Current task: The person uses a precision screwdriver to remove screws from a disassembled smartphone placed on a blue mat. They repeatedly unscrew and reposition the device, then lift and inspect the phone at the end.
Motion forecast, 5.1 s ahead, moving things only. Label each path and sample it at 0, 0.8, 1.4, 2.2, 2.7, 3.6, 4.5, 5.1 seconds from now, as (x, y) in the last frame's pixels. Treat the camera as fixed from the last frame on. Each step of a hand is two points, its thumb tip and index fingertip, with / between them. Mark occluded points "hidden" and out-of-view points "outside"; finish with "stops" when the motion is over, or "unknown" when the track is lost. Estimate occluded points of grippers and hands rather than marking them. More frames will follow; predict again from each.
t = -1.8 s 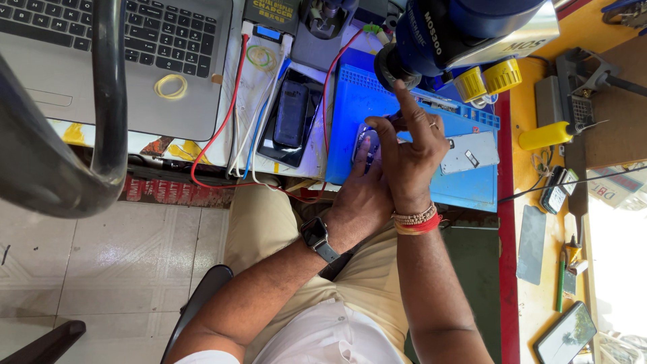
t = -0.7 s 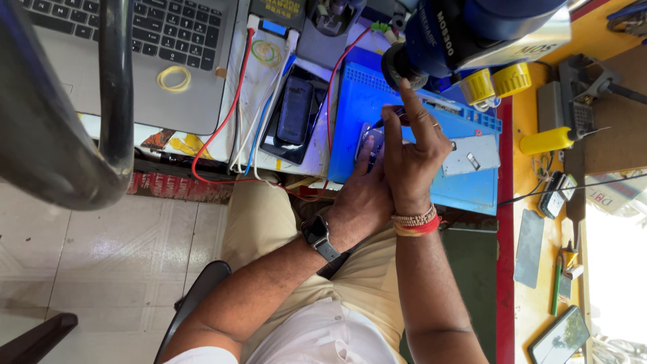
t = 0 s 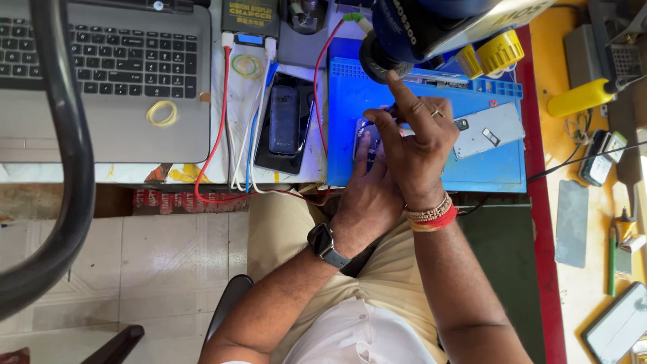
dark blue precision screwdriver: (385, 111) (383, 113) (383, 113) (381, 114) (385, 115) (372, 142) (368, 143) (405, 124)
opened smartphone with exposed internals: (368, 144) (367, 148) (368, 148) (369, 152) (369, 153) (372, 149) (370, 147) (393, 151)
right hand: (376, 110)/(392, 74) (370, 115)/(387, 79) (368, 118)/(389, 79) (382, 123)/(390, 77) (381, 129)/(399, 83) (376, 142)/(351, 104) (369, 143)/(362, 122) (404, 127)/(404, 106)

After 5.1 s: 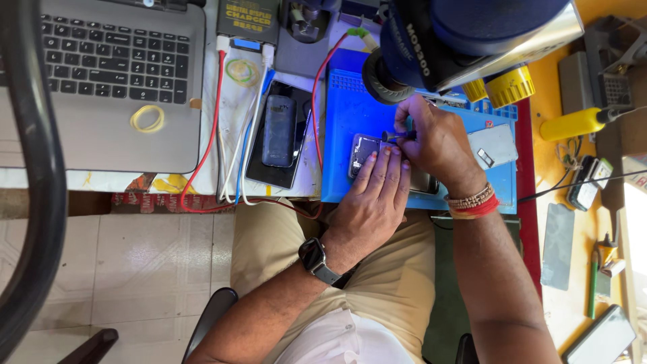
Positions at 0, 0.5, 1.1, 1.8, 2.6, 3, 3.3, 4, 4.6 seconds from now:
dark blue precision screwdriver: (402, 135) (433, 134) (432, 137) (433, 134) (398, 145) (399, 159) (397, 164) (428, 171) (406, 171)
opened smartphone with exposed internals: (389, 162) (386, 172) (381, 172) (383, 172) (375, 168) (373, 167) (372, 169) (385, 172) (384, 173)
left hand: (403, 209)/(403, 159) (397, 219)/(396, 168) (388, 201)/(392, 166) (387, 202)/(392, 168) (393, 200)/(397, 171) (395, 205)/(398, 177) (396, 205)/(401, 177) (400, 213)/(412, 184) (395, 222)/(403, 193)
right hand: (401, 138)/(403, 119) (420, 140)/(426, 124) (423, 139)/(467, 116) (422, 138)/(457, 114) (392, 149)/(425, 122) (395, 161)/(428, 131) (391, 167)/(424, 138) (422, 172)/(469, 155) (404, 171)/(436, 150)

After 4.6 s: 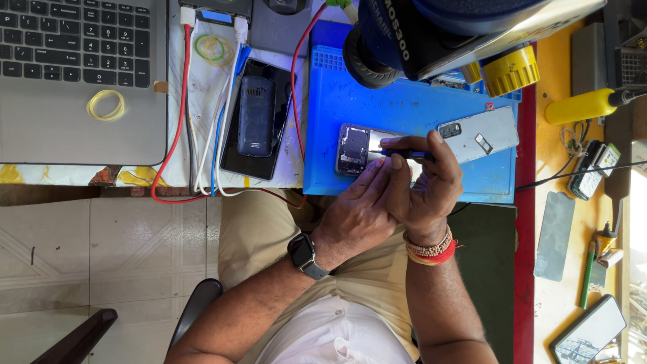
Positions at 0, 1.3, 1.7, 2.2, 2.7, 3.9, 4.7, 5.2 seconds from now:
dark blue precision screwdriver: (402, 154) (399, 145) (399, 139) (397, 132) (400, 127) (383, 132) (513, 162) (484, 160)
opened smartphone with exposed internals: (380, 154) (379, 152) (385, 150) (389, 144) (390, 143) (354, 143) (370, 140) (361, 140)
left hand: (391, 205)/(400, 176) (395, 202)/(403, 176) (401, 200)/(408, 175) (402, 194)/(408, 168) (404, 192)/(411, 166) (390, 197)/(397, 171) (391, 189)/(402, 156) (386, 193)/(399, 163)
right hand: (400, 153)/(434, 131) (395, 146)/(424, 118) (387, 138)/(420, 104) (402, 127)/(424, 82) (397, 131)/(428, 82) (369, 139)/(397, 94) (494, 153)/(570, 147) (464, 153)/(532, 138)

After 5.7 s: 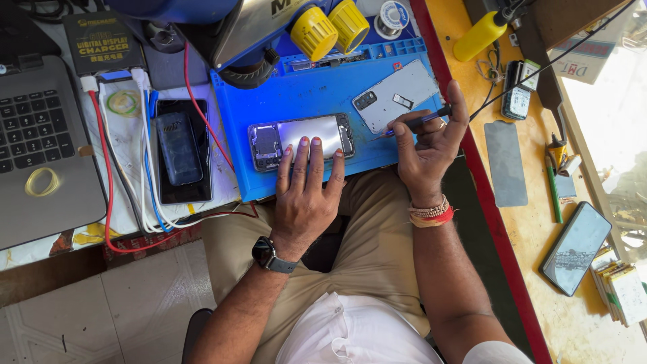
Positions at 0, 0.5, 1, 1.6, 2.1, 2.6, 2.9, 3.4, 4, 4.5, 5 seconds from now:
dark blue precision screwdriver: (418, 120) (389, 125) (389, 123) (391, 124) (388, 126) (387, 126) (387, 127) (387, 130) (374, 138) stops
right hand: (395, 122)/(453, 89) (366, 129)/(416, 84) (366, 128)/(415, 87) (368, 128)/(418, 87) (366, 130)/(417, 89) (364, 131)/(415, 89) (366, 131)/(417, 89) (366, 134)/(414, 94) (355, 145)/(370, 112) (365, 135)/(368, 102) (374, 133)/(385, 92)

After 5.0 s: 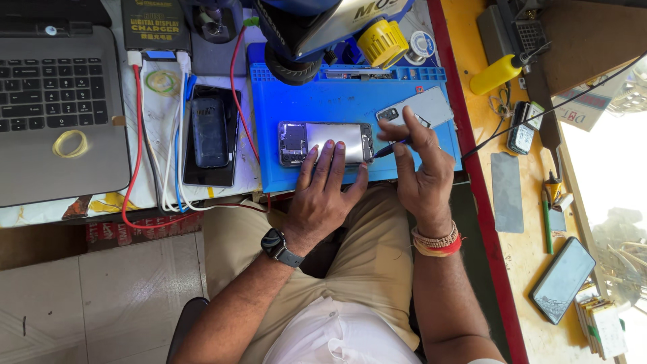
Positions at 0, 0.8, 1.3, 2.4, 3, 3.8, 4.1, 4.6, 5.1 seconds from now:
dark blue precision screwdriver: (388, 150) (388, 149) (392, 145) (421, 132) (413, 131) (399, 133) (399, 134) (398, 135) (402, 138)
left hand: (351, 181)/(360, 164) (357, 184)/(348, 158) (348, 178)/(352, 154) (350, 187)/(349, 156) (348, 186)/(349, 162) stops
right hand: (393, 147)/(409, 111) (388, 147)/(401, 113) (377, 151)/(404, 113) (402, 133)/(454, 108) (395, 132)/(445, 110) (382, 136)/(423, 110) (384, 138)/(425, 112) (382, 137)/(420, 112) (386, 140)/(428, 115)

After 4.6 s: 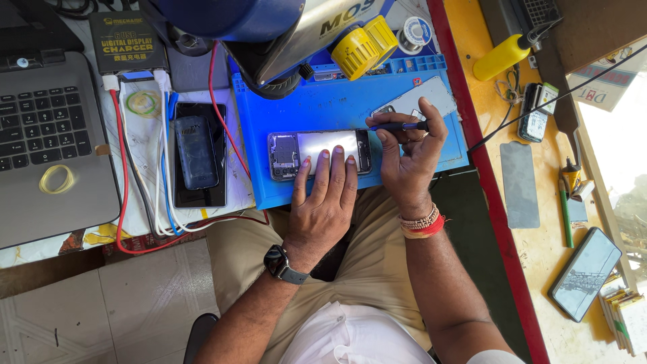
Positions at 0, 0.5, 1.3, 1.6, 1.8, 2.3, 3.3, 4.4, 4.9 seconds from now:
dark blue precision screwdriver: (396, 126) (402, 129) (396, 126) (382, 117) (384, 107) (380, 103) (384, 108) (382, 126) (405, 136)
opened smartphone with exposed internals: (319, 154) (319, 154) (322, 153) (322, 152) (322, 150) (326, 144) (325, 146) (318, 169) (317, 171)
left hand: (347, 186)/(348, 160) (346, 187)/(348, 161) (347, 186)/(349, 159) (346, 185)/(349, 157) (348, 183)/(350, 155) (353, 179)/(354, 149) (353, 182)/(351, 151) (349, 200)/(355, 173) (350, 201)/(356, 173)
right hand: (381, 129)/(419, 101) (384, 132)/(427, 103) (381, 129)/(418, 96) (387, 114)/(400, 75) (371, 112)/(391, 70) (376, 97)/(385, 63) (373, 107)/(386, 63) (368, 135)/(400, 90) (387, 142)/(441, 105)

